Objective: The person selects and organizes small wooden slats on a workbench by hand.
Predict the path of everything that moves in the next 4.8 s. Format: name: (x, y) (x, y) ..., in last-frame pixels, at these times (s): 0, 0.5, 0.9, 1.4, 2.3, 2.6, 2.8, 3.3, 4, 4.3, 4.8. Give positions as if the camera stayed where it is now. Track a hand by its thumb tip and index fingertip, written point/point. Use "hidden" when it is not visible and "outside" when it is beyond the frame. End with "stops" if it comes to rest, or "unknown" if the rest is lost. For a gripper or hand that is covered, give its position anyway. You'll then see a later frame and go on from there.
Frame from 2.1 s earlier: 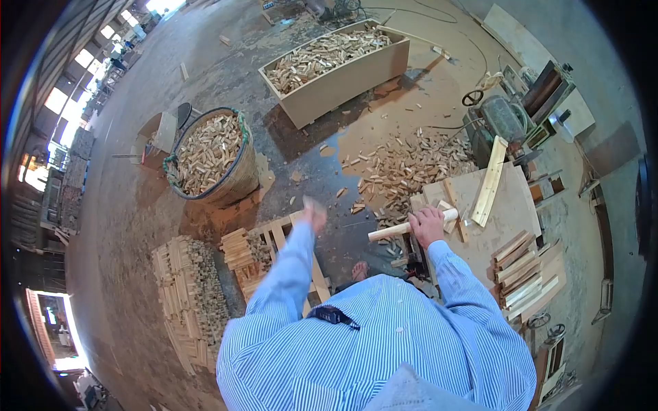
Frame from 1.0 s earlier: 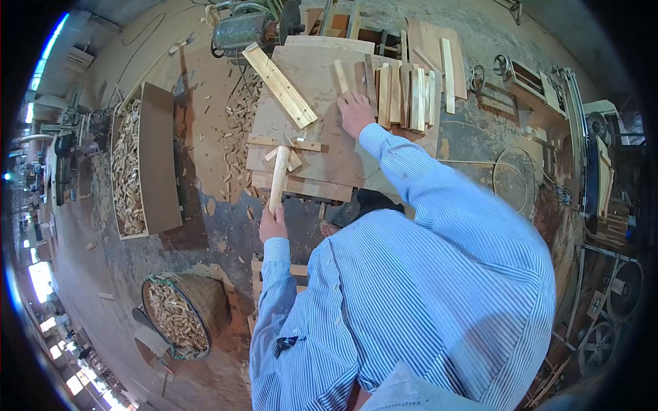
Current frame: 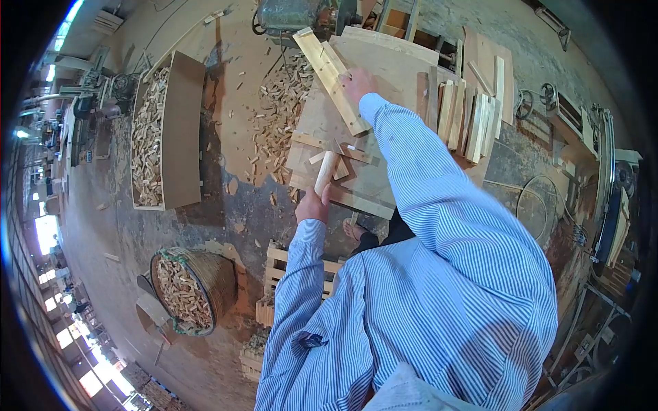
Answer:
sliding wooden saw table with handle: (370, 132) (374, 112) (381, 91) (377, 110) (372, 116) (377, 97) (381, 93) (376, 113) (371, 121) (372, 109) (377, 92)
pale wooden slat: (336, 62) (343, 43) (355, 28) (358, 47) (338, 39) (348, 26) (354, 27) (356, 43) (331, 42) (340, 32) (350, 23)
left hand: (329, 186)/(314, 195) (336, 164)/(321, 174) (343, 144)/(326, 154) (336, 165)/(319, 173) (332, 173)/(318, 182) (339, 152)/(323, 160) (341, 146)/(325, 155) (335, 167)/(318, 173) (330, 184)/(315, 191) (335, 167)/(321, 175) (340, 148)/(326, 157)
right hand: (340, 78)/(348, 78) (347, 59)/(353, 59) (354, 43)/(360, 45) (364, 64)/(365, 62) (346, 52)/(343, 53) (352, 38)/(350, 38) (356, 34)/(355, 35) (357, 55)/(360, 56) (336, 52)/(337, 54) (342, 39)/(342, 42) (345, 30)/(349, 32)

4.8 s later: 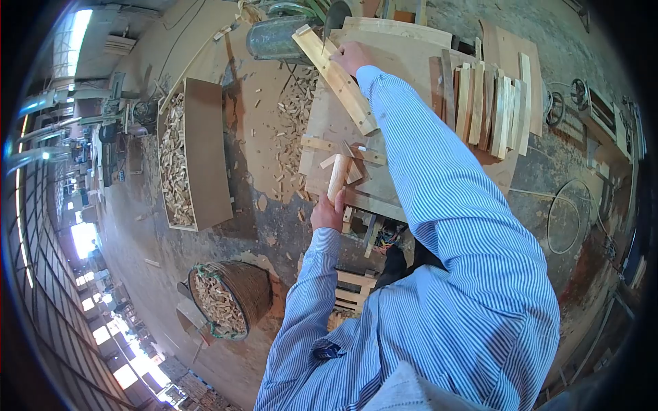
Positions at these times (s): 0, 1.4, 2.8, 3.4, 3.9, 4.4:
sliding wooden saw table with handle: (378, 123) (344, 200) (365, 214) (381, 184) (380, 164) (375, 164)
pale wooden slat: (332, 50) (331, 308) hidden hidden hidden hidden
dark brown wooden slat: (446, 87) (446, 87) (446, 87) (442, 95) (424, 94) (362, 85)
left hand: (341, 192)/(330, 199) (320, 301)/(327, 301) outside (313, 256)/(301, 245) (332, 233)/(323, 237) (336, 228)/(323, 232)
right hand: (333, 55)/(339, 55) (301, 266)/(308, 254) (301, 269)/(313, 255) (405, 154)/(416, 147) (431, 129)/(433, 120) (357, 119)/(365, 113)

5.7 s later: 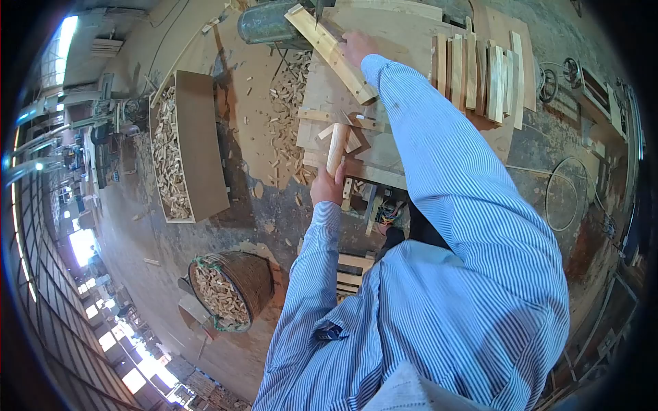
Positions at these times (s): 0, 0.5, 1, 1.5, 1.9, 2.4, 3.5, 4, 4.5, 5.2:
sliding wooden saw table with handle: (375, 101) (376, 119) (369, 136) (372, 114) (379, 100) (374, 128) (373, 108) (378, 103) (373, 131) (369, 147)
dark brown wooden slat: (332, 33) (288, 162) (216, 161) (273, 66) (329, 26) (245, 177) (304, 26) (340, 7) (265, 114) (235, 116)
left hand: (343, 164)/(328, 171) (339, 184)/(324, 186) (335, 203)/(322, 207) (339, 183)/(326, 188) (342, 166)/(328, 174) (338, 193)/(323, 198) (341, 177)/(327, 184) (342, 169)/(328, 175) (337, 197)/(324, 202) (334, 214)/(322, 219)
right hand: (339, 44)/(345, 41) (350, 70)/(352, 64) (328, 68)/(328, 64) (332, 48)/(331, 45) (343, 33)/(344, 32) (340, 70)/(344, 69) (327, 36)/(330, 36) (335, 37)/(341, 34) (331, 57)/(336, 56) (313, 57)/(314, 57)

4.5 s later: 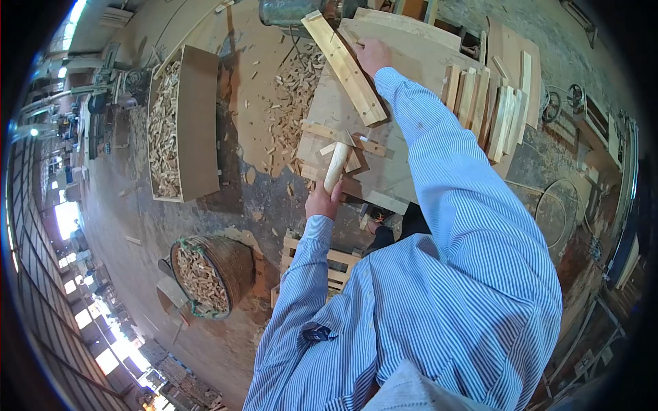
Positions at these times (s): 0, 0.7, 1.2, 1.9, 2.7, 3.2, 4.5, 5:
sliding wooden saw table with handle: (385, 121) (379, 137) (381, 123) (389, 102) (381, 127) (387, 134) (387, 134) (398, 142)
dark brown wooden slat: (350, 43) (329, 40) (333, 31) (344, 21) (328, 71) (281, 241) hidden hidden
tan wooden slat: (452, 90) (452, 90) (452, 90) (452, 90) (452, 90) (452, 90) (452, 90) (428, 96)
left hand: (341, 183)/(326, 187) (335, 199)/(322, 204) (340, 187)/(325, 192) (346, 165)/(332, 171) (335, 194)/(322, 194) (272, 243)/(282, 236) (291, 240)/(297, 240) (314, 207)/(311, 204)
right hand: (353, 45)/(358, 45) (334, 43)/(335, 43) (338, 33)/(340, 33) (347, 21)/(350, 20) (321, 79)/(332, 81) (287, 246)/(283, 238) (412, 177)/(430, 160) (422, 130)/(431, 122)

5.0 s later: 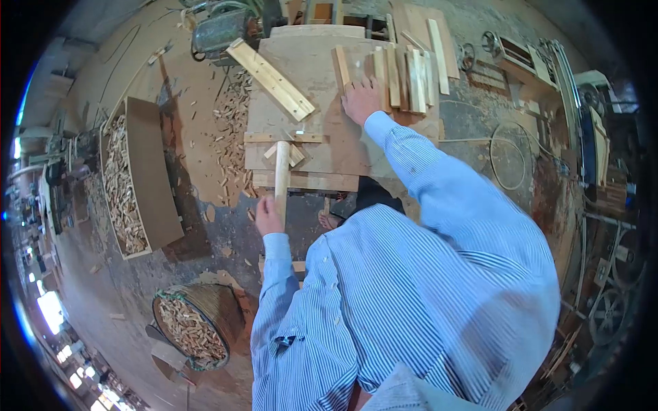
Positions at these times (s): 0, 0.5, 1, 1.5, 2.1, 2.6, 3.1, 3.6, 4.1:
sliding wooden saw table with handle: (329, 115) (313, 113) (311, 101) (314, 78) (314, 107) (313, 97) (315, 86) (316, 110) (314, 112)
tan wooden slat: (343, 70) (277, 67) (275, 55) (278, 39) (272, 58) (267, 46) (281, 40) (273, 59) (261, 53)
left hand: (270, 197)/(267, 198) (286, 183)/(277, 196) (285, 169)/(277, 182) (287, 140)/(278, 154) (285, 174)/(277, 187) (285, 159)/(278, 173) (286, 145)/(277, 159) (285, 177)/(277, 189) (285, 178)/(277, 189)
right hand: (345, 95)/(352, 88) (281, 76)/(286, 75) (277, 60)/(281, 59) (283, 39)/(287, 41) (277, 58)/(277, 60) (273, 42)/(273, 44) (285, 30)/(289, 29) (274, 55)/(277, 56) (264, 47)/(265, 50)

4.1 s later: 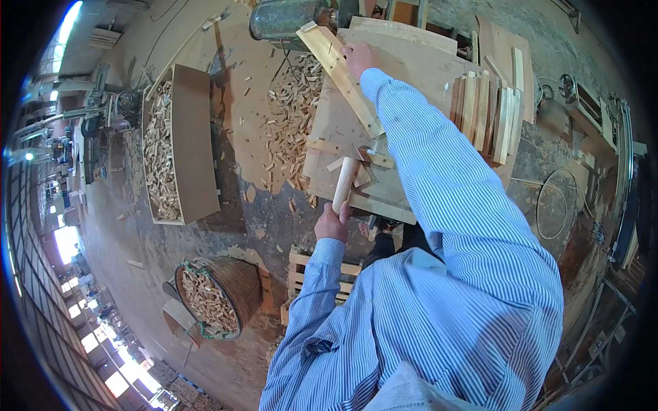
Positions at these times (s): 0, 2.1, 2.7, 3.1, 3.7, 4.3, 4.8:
sliding wooden saw table with handle: (387, 129) (404, 114) (404, 114) (394, 115) (390, 116) (391, 96) (390, 109)
light brown wooden slat: (482, 111) hidden (486, 90) (408, 73) (347, 48) (353, 28) (360, 43)
left hand: (346, 203)/(334, 210) (161, 228)/(160, 218) (296, 231)/(296, 227) (347, 204)/(337, 206) (350, 195)/(336, 203) (358, 168)/(343, 177) (352, 185)/(338, 193)
right hand: (344, 49)/(345, 50) (319, 208)/(319, 187) (480, 119)/(488, 109) (420, 100)/(425, 87) (358, 63)/(361, 55) (363, 37)/(366, 33) (373, 54)/(375, 50)

